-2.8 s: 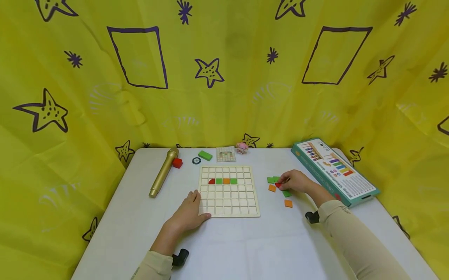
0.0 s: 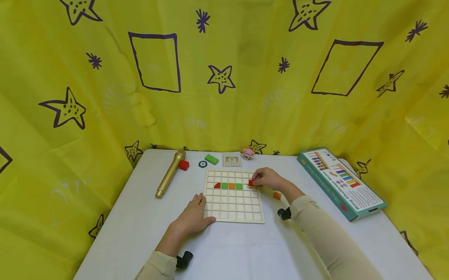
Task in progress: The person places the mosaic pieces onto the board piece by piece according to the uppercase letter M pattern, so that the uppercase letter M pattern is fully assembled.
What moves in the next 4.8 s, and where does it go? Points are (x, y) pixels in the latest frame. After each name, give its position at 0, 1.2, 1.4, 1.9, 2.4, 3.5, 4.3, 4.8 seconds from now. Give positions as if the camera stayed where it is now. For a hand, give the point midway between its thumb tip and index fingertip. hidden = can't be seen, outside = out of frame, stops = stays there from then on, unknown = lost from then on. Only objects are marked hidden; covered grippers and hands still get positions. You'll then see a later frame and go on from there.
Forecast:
right hand: (256, 183) (248, 186) (247, 186) (248, 187) (252, 184) (279, 189) (294, 198) (295, 202)

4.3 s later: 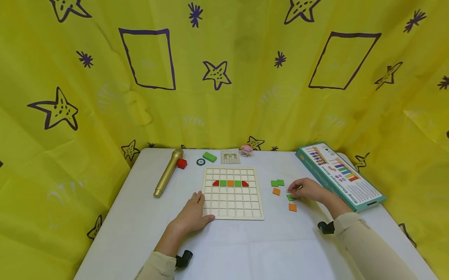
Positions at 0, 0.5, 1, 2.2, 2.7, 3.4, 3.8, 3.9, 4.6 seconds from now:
green square mosaic tile: (290, 198) (291, 197) (291, 197) (266, 183) (251, 180) (235, 183) (226, 185) (224, 185) (216, 188)
right hand: (293, 194) (294, 198) (295, 197) (269, 182) (254, 179) (238, 181) (230, 183) (228, 183) (219, 187)

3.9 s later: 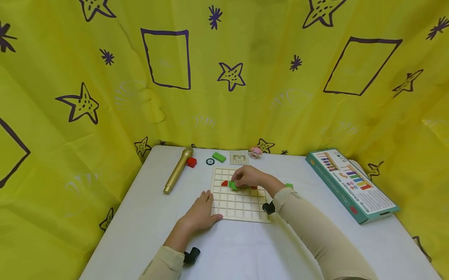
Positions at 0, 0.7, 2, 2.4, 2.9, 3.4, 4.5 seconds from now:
green square mosaic tile: (234, 186) (225, 188) stops
right hand: (237, 184) (228, 187) (232, 189) (241, 184) (264, 185) (280, 189) (304, 208)

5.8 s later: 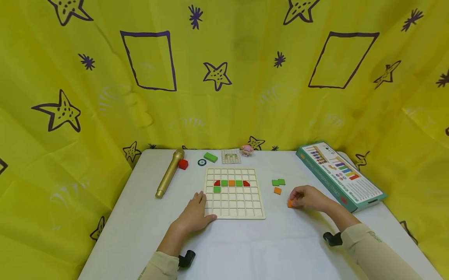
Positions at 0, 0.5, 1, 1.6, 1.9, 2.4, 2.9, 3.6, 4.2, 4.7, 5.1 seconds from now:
orange square mosaic tile: (290, 203) (278, 191) (267, 190) (252, 189) (245, 189) (234, 189) (225, 192) (217, 196) stops
right hand: (294, 203) (284, 193) (271, 189) (256, 186) (249, 187) (238, 188) (229, 190) (221, 193) stops

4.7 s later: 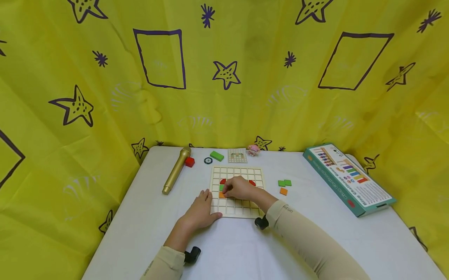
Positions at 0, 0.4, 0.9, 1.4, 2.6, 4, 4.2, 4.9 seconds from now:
right hand: (227, 196) (228, 195) (238, 189) (251, 185) (285, 181) (293, 184) (294, 183) (291, 178)

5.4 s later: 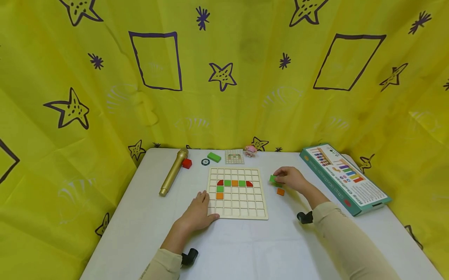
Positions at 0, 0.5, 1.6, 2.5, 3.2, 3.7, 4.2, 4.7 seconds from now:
green square mosaic tile: (273, 180) (260, 180) (238, 187) (235, 189) stops
right hand: (277, 178) (264, 179) (243, 186) (239, 190) (243, 186) (252, 182) (264, 179) (276, 179)

